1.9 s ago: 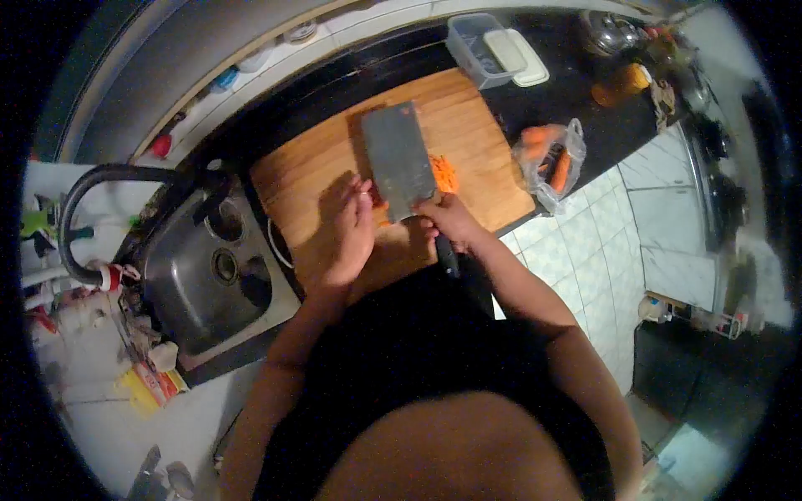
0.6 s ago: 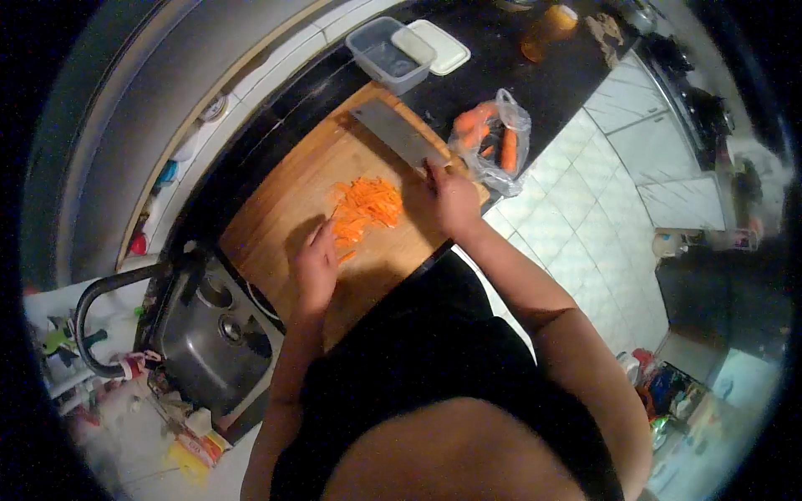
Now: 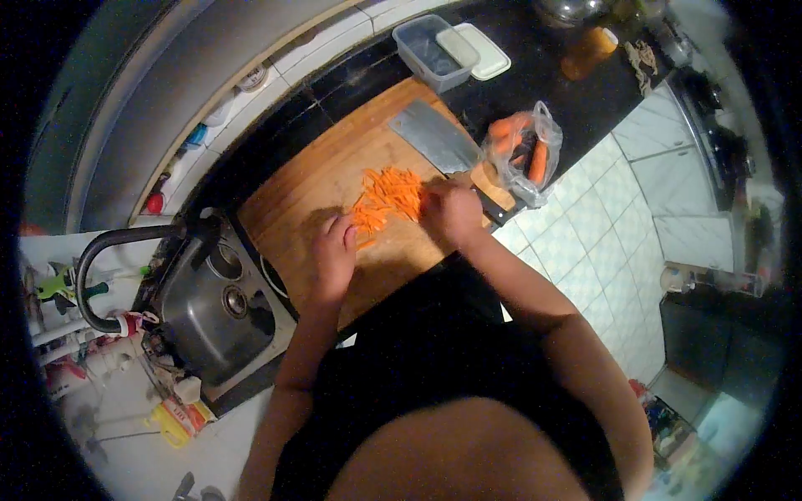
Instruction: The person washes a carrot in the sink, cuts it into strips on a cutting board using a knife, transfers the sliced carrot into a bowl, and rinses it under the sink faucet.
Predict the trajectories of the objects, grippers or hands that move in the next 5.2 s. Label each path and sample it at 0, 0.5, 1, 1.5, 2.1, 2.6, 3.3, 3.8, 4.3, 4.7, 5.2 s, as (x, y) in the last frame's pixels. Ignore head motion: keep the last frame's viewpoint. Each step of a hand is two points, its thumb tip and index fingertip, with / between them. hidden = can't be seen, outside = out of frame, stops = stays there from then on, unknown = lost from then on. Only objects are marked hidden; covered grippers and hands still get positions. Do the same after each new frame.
white bowl: hidden hidden hidden hidden hidden hidden hidden (483, 176) (484, 178) (518, 197) (569, 227)
white cabinet door with dark inner side: hidden hidden hidden (567, 173) (567, 173) (572, 175) (590, 215) (591, 194) stops
white cabinet door with dark inner side: hidden hidden hidden (466, 240) (466, 240) (466, 240) (482, 220) (477, 263) (458, 292) (467, 278) (500, 248)
left hand: (353, 229)/(353, 218) (347, 238)/(347, 232) (346, 237)/(342, 232) (376, 260)/(372, 257) (533, 266)/(529, 241) (553, 226)/(538, 207) (528, 235)/(518, 218) (523, 290)/(515, 279) (501, 328)/(495, 327) (505, 321)/(507, 306) (534, 291)/(527, 275)
right hand: (427, 200)/(429, 190) (438, 203)/(437, 197) (476, 268)/(482, 269) (710, 422)/(707, 419) (731, 258)/(732, 262) (688, 277)/(680, 284) (592, 258)/(592, 256) (539, 246)/(539, 238) (486, 195)/(483, 189) (470, 176)/(468, 163) (580, 242)/(577, 239)

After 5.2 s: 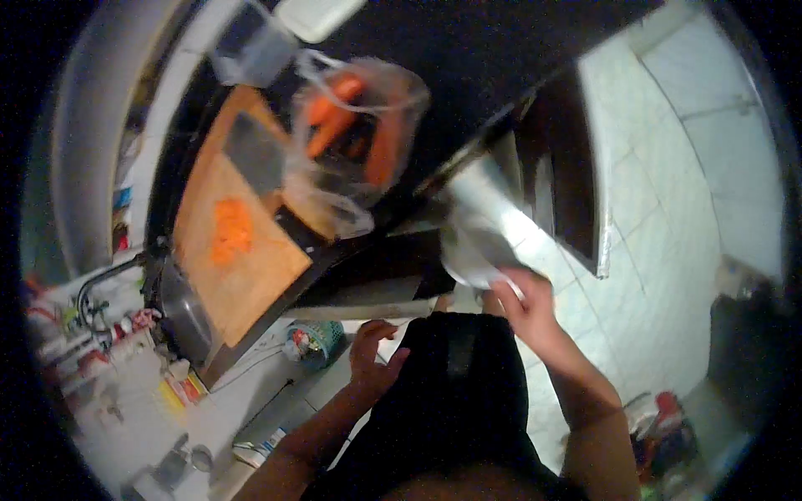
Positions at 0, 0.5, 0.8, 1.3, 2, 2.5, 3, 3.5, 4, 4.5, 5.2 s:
steel cleaver with black handle: (264, 175) (264, 175) (264, 175) (262, 164) (305, 225) (242, 229) (189, 249) (196, 245) (194, 247) (188, 249) (263, 174)
pile of carrot strips: (231, 229) (231, 229) (231, 229) (231, 229) (225, 229) (214, 232) (157, 250) (145, 265) (153, 264) stops
white bowl: (480, 253) (341, 350) (183, 305) (176, 247) stops
white cabinet door with dark inner side: (564, 169) (564, 169) (530, 191) (380, 246) stops
white cabinet door with dark inner side: (370, 278) (268, 340) hidden hidden hidden hidden hidden hidden hidden hidden hidden
left hand: (407, 348)/(393, 325) (330, 374)/(340, 349) (181, 321)/(193, 305) (169, 260)/(179, 255) (218, 252)/(188, 231) (202, 245)/(178, 226) (159, 253)/(148, 243) (149, 259)/(137, 251) (149, 256)/(147, 251) (150, 263)/(144, 251) (180, 288)/(181, 280)
right hand: (495, 284)/(495, 276) (475, 408)/(478, 376) (573, 268)/(603, 250) (273, 232)/(262, 196) (298, 280)/(308, 274) (234, 285)/(242, 273) (179, 289)/(184, 289) (181, 286)/(188, 286) (176, 288)/(183, 284) (168, 292)/(175, 285) (227, 226)/(238, 229)

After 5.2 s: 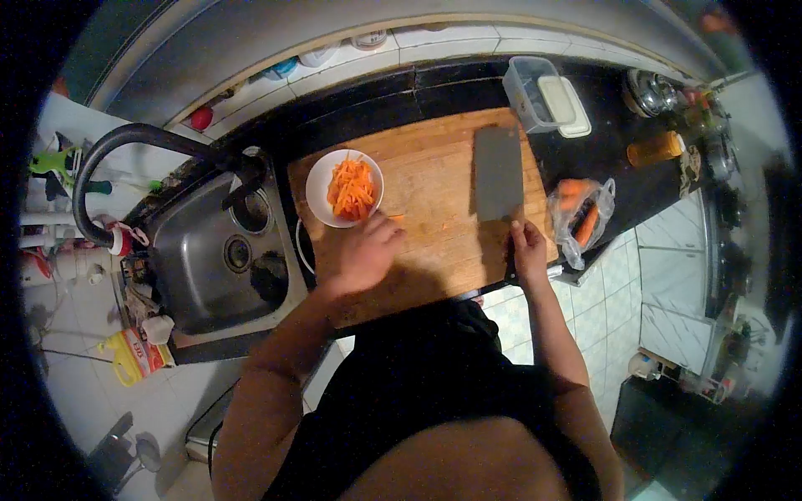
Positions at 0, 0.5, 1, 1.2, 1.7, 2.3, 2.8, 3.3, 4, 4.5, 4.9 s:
pile of carrot strips: (351, 189) (351, 189) (351, 189) (352, 191) (202, 276) (166, 257) (182, 255) (194, 257) (166, 284) (187, 272) (189, 280)
white bowl: (345, 188) (345, 188) (345, 188) (346, 186) (204, 271) (170, 250) (187, 250) (196, 253) (173, 279) (193, 263) (198, 264)
dark faucet handle: (239, 193) (239, 193) (239, 193) (239, 193) (239, 193) (249, 178) stops
left hand: (392, 244)/(399, 235) (390, 229)/(389, 225) (329, 209)/(308, 196) (339, 216)/(340, 205) (206, 298)/(203, 276) (167, 274)/(171, 257) (184, 274)/(185, 256) (188, 276)/(195, 259) (173, 303)/(172, 286) (190, 288)/(190, 270) (193, 287)/(194, 272)
right hand: (515, 222)/(509, 227) (502, 224)/(511, 219) (501, 237)/(511, 217) (470, 235)/(475, 211) (243, 224)/(271, 180) (247, 190)/(262, 161) (188, 271)/(171, 252) (211, 270)/(205, 248) (180, 284)/(170, 269) (201, 269)/(194, 261) (192, 288)/(183, 277)

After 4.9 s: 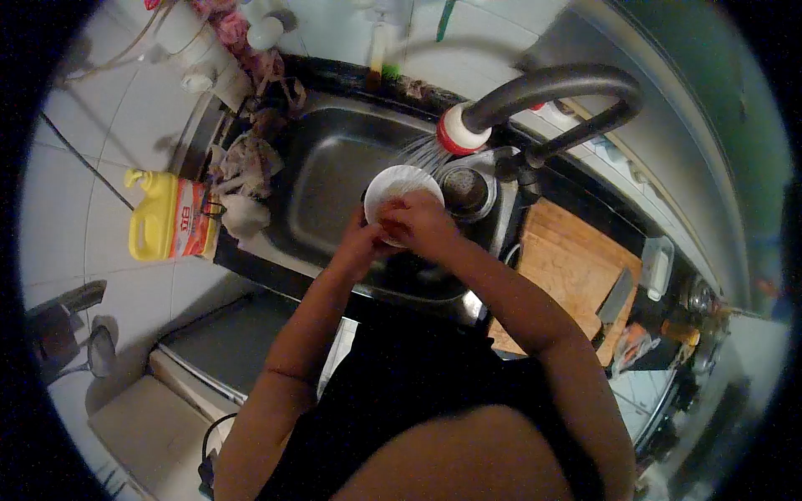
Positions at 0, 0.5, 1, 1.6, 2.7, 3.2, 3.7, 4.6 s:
pile of carrot strips: (393, 217) (394, 209) hidden hidden hidden (540, 290) (565, 283) (600, 302)
white bowl: (403, 204) (408, 204) (397, 228) (386, 250) (425, 247) (559, 273) (580, 272) (580, 273)
left hand: (389, 226)/(383, 204) (395, 227)/(386, 200) (379, 240)/(378, 231) (383, 227)/(383, 252) (393, 237)/(396, 252) (530, 279)/(536, 261) (556, 273)/(556, 270) (595, 280)/(598, 274)
right hand: (395, 228)/(389, 208) (400, 217)/(401, 196) (379, 248)/(379, 237) (378, 261)/(379, 251) (397, 269)/(401, 263) (569, 271)/(571, 251) (612, 262)/(614, 251) (621, 291)/(625, 267)

